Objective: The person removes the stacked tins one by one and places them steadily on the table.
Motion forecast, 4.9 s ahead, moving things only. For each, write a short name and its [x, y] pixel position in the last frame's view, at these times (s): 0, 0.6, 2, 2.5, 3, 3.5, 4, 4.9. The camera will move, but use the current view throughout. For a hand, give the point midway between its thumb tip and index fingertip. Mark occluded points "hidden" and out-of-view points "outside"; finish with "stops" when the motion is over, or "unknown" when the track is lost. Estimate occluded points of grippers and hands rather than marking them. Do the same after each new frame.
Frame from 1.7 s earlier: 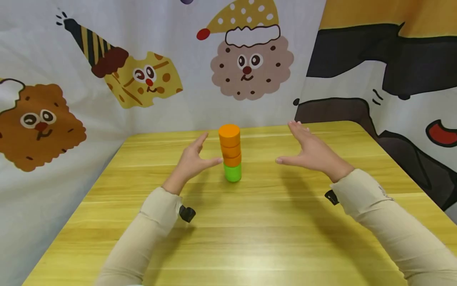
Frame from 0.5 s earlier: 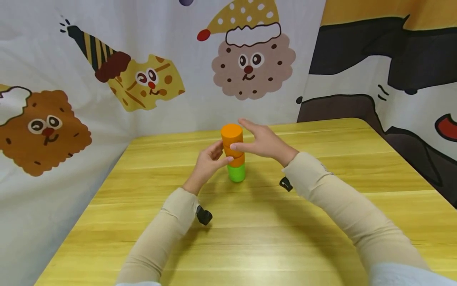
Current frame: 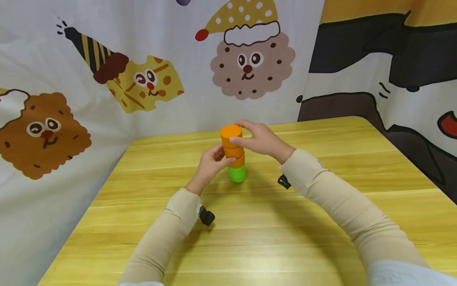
round orange tin: [231, 135] [232, 135] [259, 148] [260, 165] [260, 168] [260, 168] stops
right hand: [233, 131] [232, 133] [261, 146] [263, 161] [262, 165] [261, 167] [264, 171] [246, 146]

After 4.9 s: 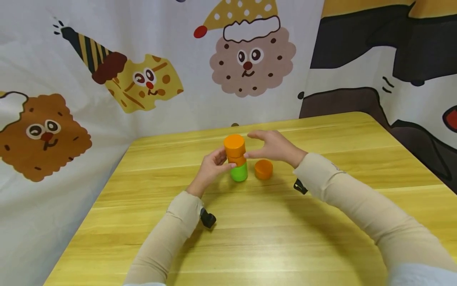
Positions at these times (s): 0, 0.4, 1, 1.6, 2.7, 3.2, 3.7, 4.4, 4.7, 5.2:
round orange tin: [235, 145] [235, 145] [235, 144] [234, 144] [255, 142] [272, 144] [285, 145] [285, 154] [286, 159] [287, 164]

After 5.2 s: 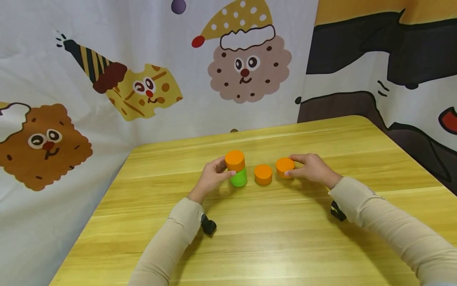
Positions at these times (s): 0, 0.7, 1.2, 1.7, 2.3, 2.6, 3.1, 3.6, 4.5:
right hand: [289, 165] [287, 167] [288, 168] [288, 168] [272, 157] [261, 156] [242, 156] [238, 157] [237, 157]

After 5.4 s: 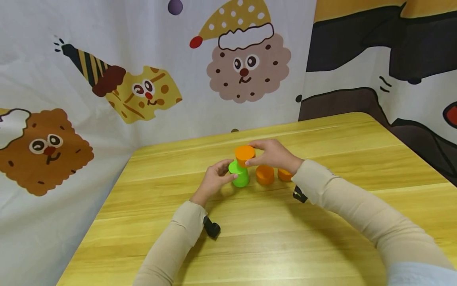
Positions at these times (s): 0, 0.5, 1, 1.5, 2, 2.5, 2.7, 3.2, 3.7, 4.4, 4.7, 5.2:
round orange tin: [245, 156] [260, 153] [279, 153] [297, 155] [308, 156] [311, 162] [310, 164] [310, 166] [310, 168] [314, 167] stops
right hand: [247, 155] [262, 151] [281, 151] [298, 152] [309, 154] [311, 160] [311, 163] unknown

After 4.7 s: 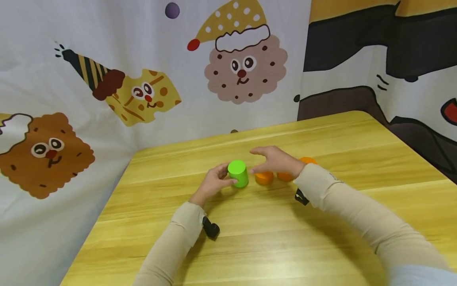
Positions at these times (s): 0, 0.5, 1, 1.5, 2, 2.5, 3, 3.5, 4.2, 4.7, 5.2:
round green tin: [237, 170] [237, 170] [237, 170] [237, 170] [235, 163] [237, 164] [242, 163] [256, 159] [284, 154] [302, 154] [318, 155]
right hand: [252, 161] [240, 168] [237, 169] [237, 170] [235, 163] [237, 164] [242, 162] [257, 158] [286, 153] [304, 152] [319, 153]

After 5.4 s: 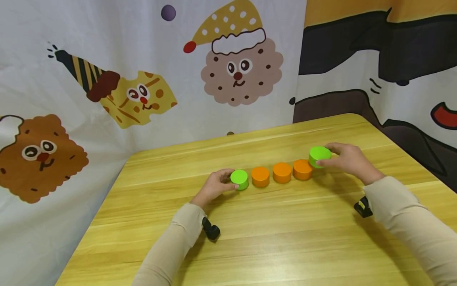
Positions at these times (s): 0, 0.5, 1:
round green tin: [320, 156] [325, 163] [325, 165]
right hand: [321, 155] [327, 160] [328, 162]

